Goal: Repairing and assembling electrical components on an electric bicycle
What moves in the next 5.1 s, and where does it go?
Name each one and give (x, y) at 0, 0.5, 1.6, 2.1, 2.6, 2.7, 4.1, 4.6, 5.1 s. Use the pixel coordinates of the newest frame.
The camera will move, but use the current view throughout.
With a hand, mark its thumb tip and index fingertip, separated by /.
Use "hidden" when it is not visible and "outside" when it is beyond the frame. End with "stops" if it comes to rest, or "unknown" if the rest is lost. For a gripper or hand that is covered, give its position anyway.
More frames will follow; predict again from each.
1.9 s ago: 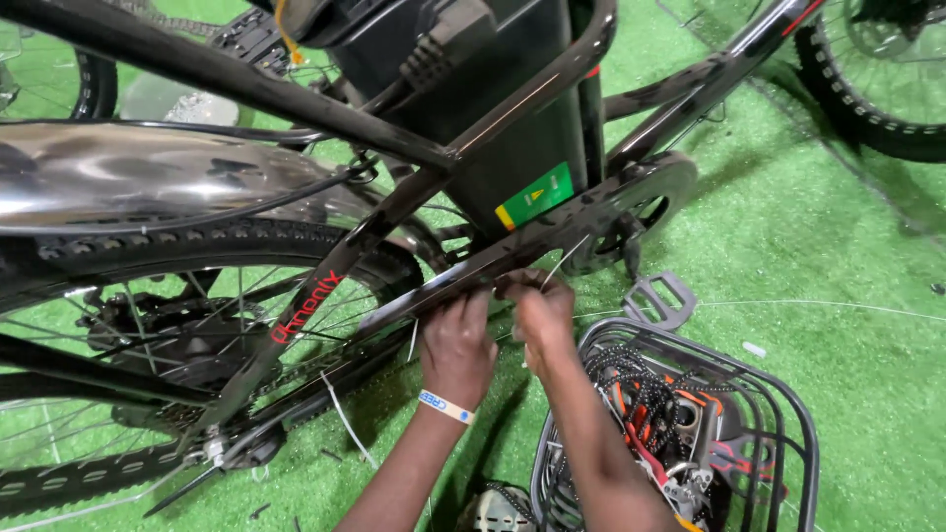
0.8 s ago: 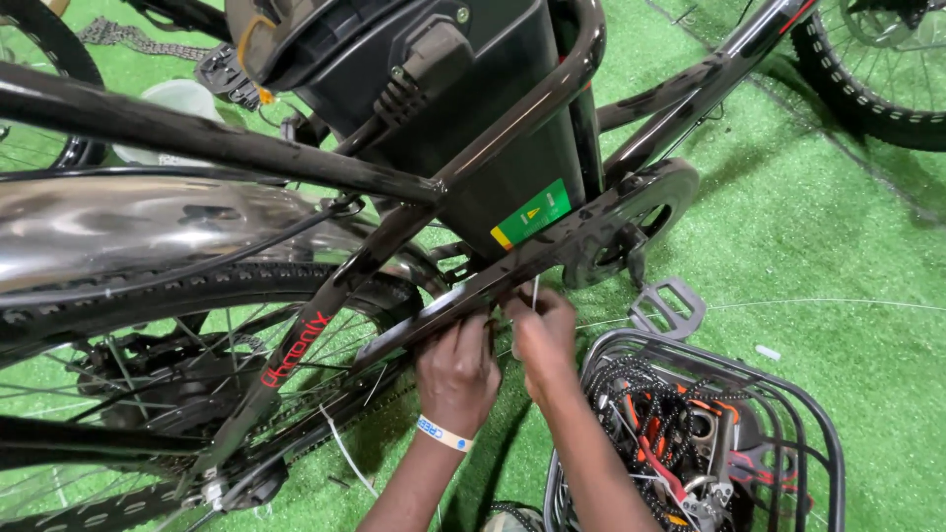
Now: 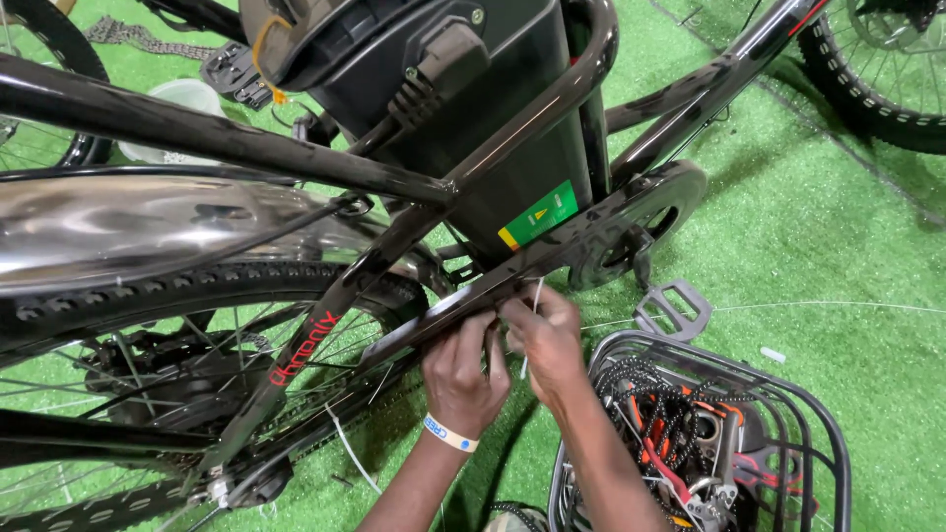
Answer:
white zip tie: (534, 310) (549, 296) (521, 357) (543, 316) (544, 314) (539, 311) (520, 307) (516, 306) (520, 313)
left hand: (490, 329)/(494, 316) (474, 338)/(488, 314) (493, 357)/(487, 322) (474, 335)/(495, 302) (475, 331)/(495, 302) (476, 328)/(501, 303) (491, 312)/(501, 315) (487, 309)/(497, 315) (511, 315)/(504, 321)
right hand: (501, 303)/(500, 289) (533, 301)/(522, 312) (506, 332)/(496, 319) (542, 331)/(545, 312) (542, 328)/(544, 307) (537, 323)/(540, 308) (525, 313)/(521, 305) (519, 317)/(527, 315) (531, 319)/(521, 322)

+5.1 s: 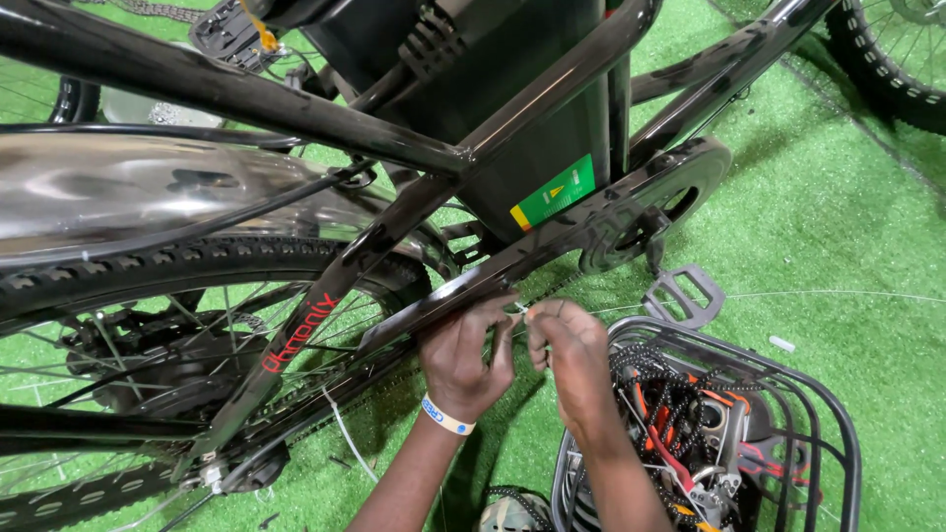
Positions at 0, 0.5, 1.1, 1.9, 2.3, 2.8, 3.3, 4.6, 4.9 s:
white zip tie: (522, 307) (518, 305) (531, 307) (527, 314) (522, 288) (524, 294) (521, 302) (514, 293) (513, 293)
left hand: (513, 310)/(505, 317) (517, 317)/(513, 310) (506, 305)/(509, 301) (536, 340)/(527, 325) (508, 306)/(493, 307) (508, 304)/(491, 289) (504, 301)/(484, 289) (510, 314)/(493, 295) (511, 318)/(497, 301)
right hand: (534, 314)/(524, 317) (530, 324)/(520, 335) (556, 335)/(545, 347) (521, 289)/(512, 283) (529, 292)/(526, 291) (544, 313)/(526, 306) (550, 321)/(530, 319) (525, 291)/(512, 318) (526, 292)/(511, 320)

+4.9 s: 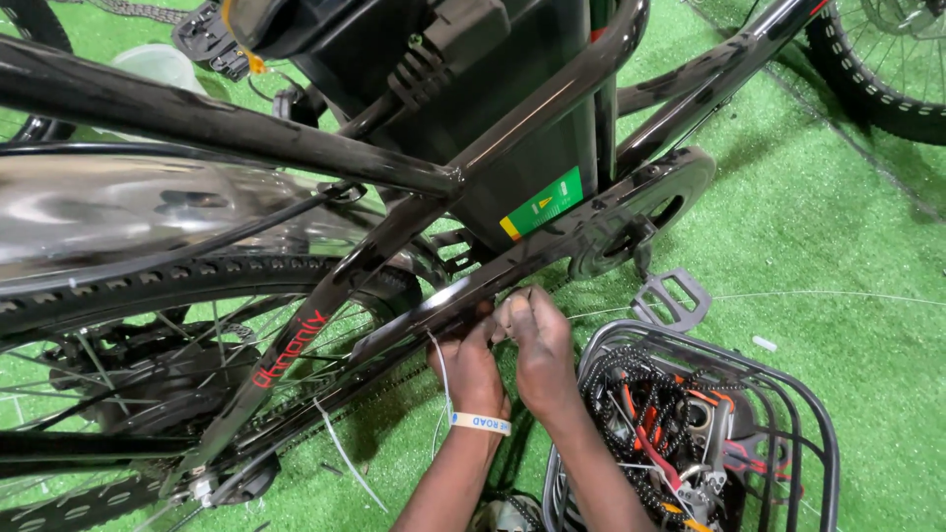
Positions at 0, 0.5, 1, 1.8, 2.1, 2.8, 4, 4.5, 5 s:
white zip tie: (503, 300) (518, 293) (467, 316) stops
black wire basket of tools: (690, 437) (690, 437) (690, 437) (690, 437) (690, 437) (690, 437) (615, 448) outside outside
white zip tie: (585, 470) (585, 470) (624, 531) outside outside outside (692, 488) outside hidden
left hand: (500, 325)/(486, 307) (490, 304)/(469, 299) (569, 411)/(564, 397) (596, 507)/(594, 461) outside (609, 505)/(618, 493) (570, 423)/(543, 379) outside/(502, 502) unknown
right hand: (516, 300)/(500, 328) (552, 310)/(543, 312) (603, 396)/(606, 388) (642, 457)/(628, 451) (654, 464)/(655, 458) (805, 504)/(804, 482) (764, 457)/(802, 466) outside unknown

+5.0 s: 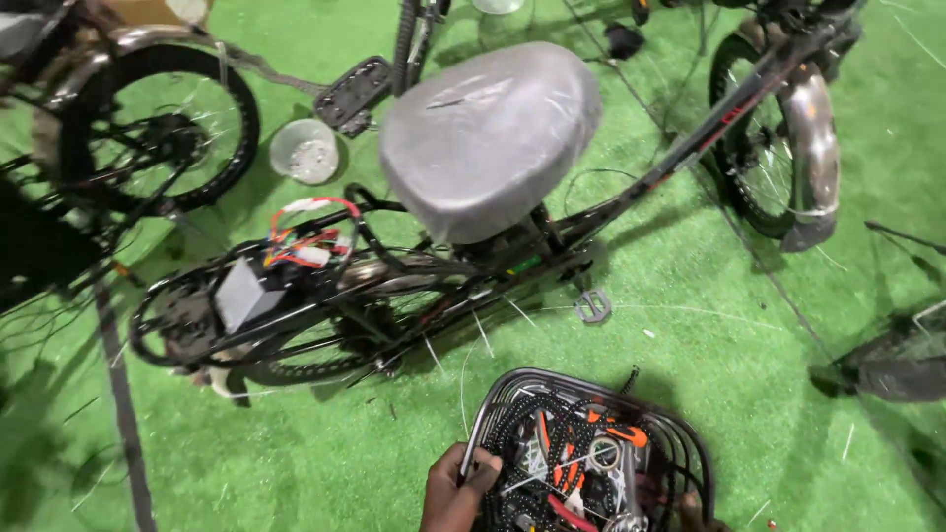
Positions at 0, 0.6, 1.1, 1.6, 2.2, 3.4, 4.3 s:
black wire basket of tools: (584, 465) (486, 461) (431, 448) (518, 477) outside outside outside
white zip tie: (544, 471) (441, 481) (426, 466) (492, 478) outside outside outside
left hand: (495, 468)/(491, 470) (378, 509)/(378, 522) (356, 500)/(361, 491) (415, 481)/(413, 487) (931, 285)/(911, 294) outside (925, 106)/(900, 127)
right hand: (674, 471)/(666, 494) (590, 442)/(591, 449) (493, 415)/(502, 415) (631, 495)/(620, 509) outside outside outside

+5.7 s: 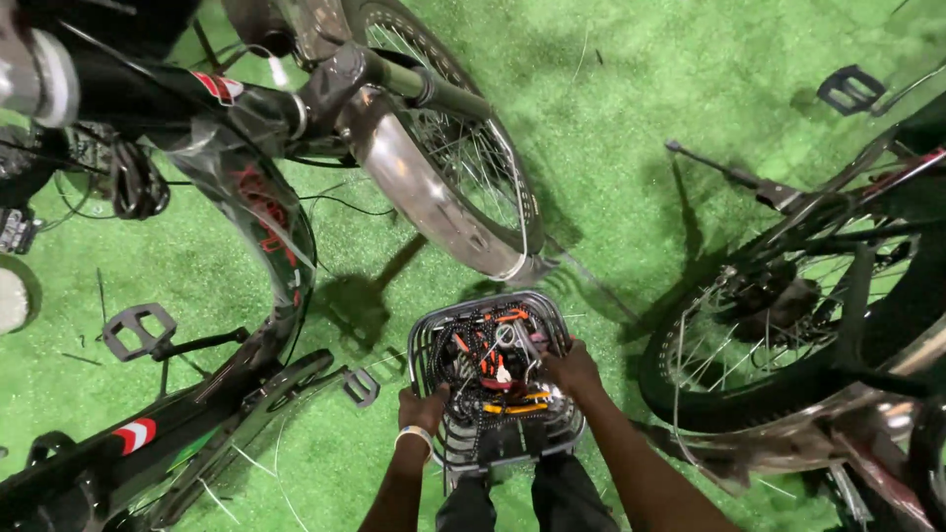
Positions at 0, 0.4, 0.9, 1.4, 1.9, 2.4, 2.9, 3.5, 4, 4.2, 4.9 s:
black wire basket of tools: (495, 378) (479, 348) (448, 397) stops
left hand: (445, 389)/(411, 394) (453, 369)/(412, 375) unknown
right hand: (546, 359)/(553, 353) (514, 354)/(541, 336) unknown

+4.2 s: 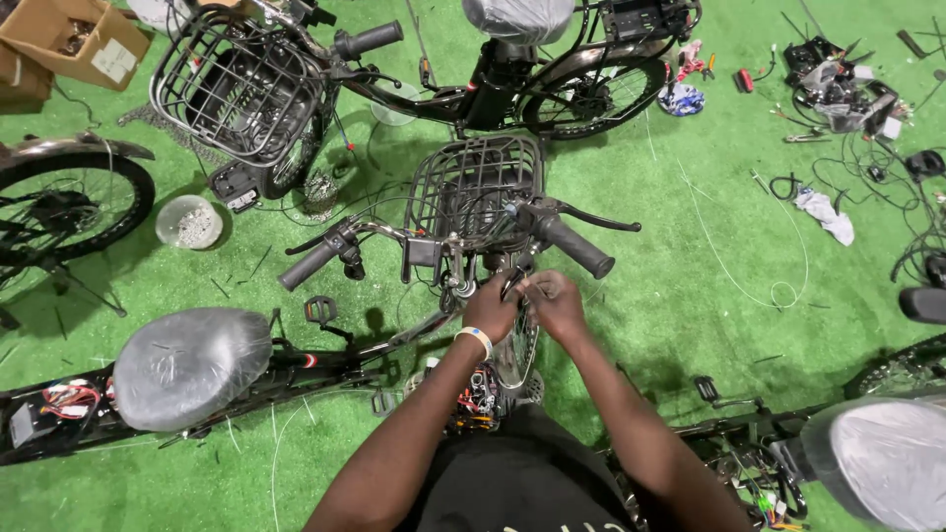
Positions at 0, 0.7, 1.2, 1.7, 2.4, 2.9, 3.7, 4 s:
black cable: (514, 285) (513, 297) (476, 317) (461, 354) (524, 334) (347, 360) (511, 282) hidden
left hand: (521, 288)/(513, 281) (513, 320)/(511, 298) (450, 339)/(456, 355) (446, 384)/(455, 392) (105, 435)/(106, 434) (321, 360)/(333, 338) (404, 308)/(398, 303) (466, 362)/(485, 327)
right hand: (525, 283)/(527, 285) (537, 287)/(538, 295) (591, 275)/(584, 278) (464, 320)/(476, 324) (612, 304)/(606, 299) (361, 339)/(365, 352) (526, 413)/(478, 375) unknown

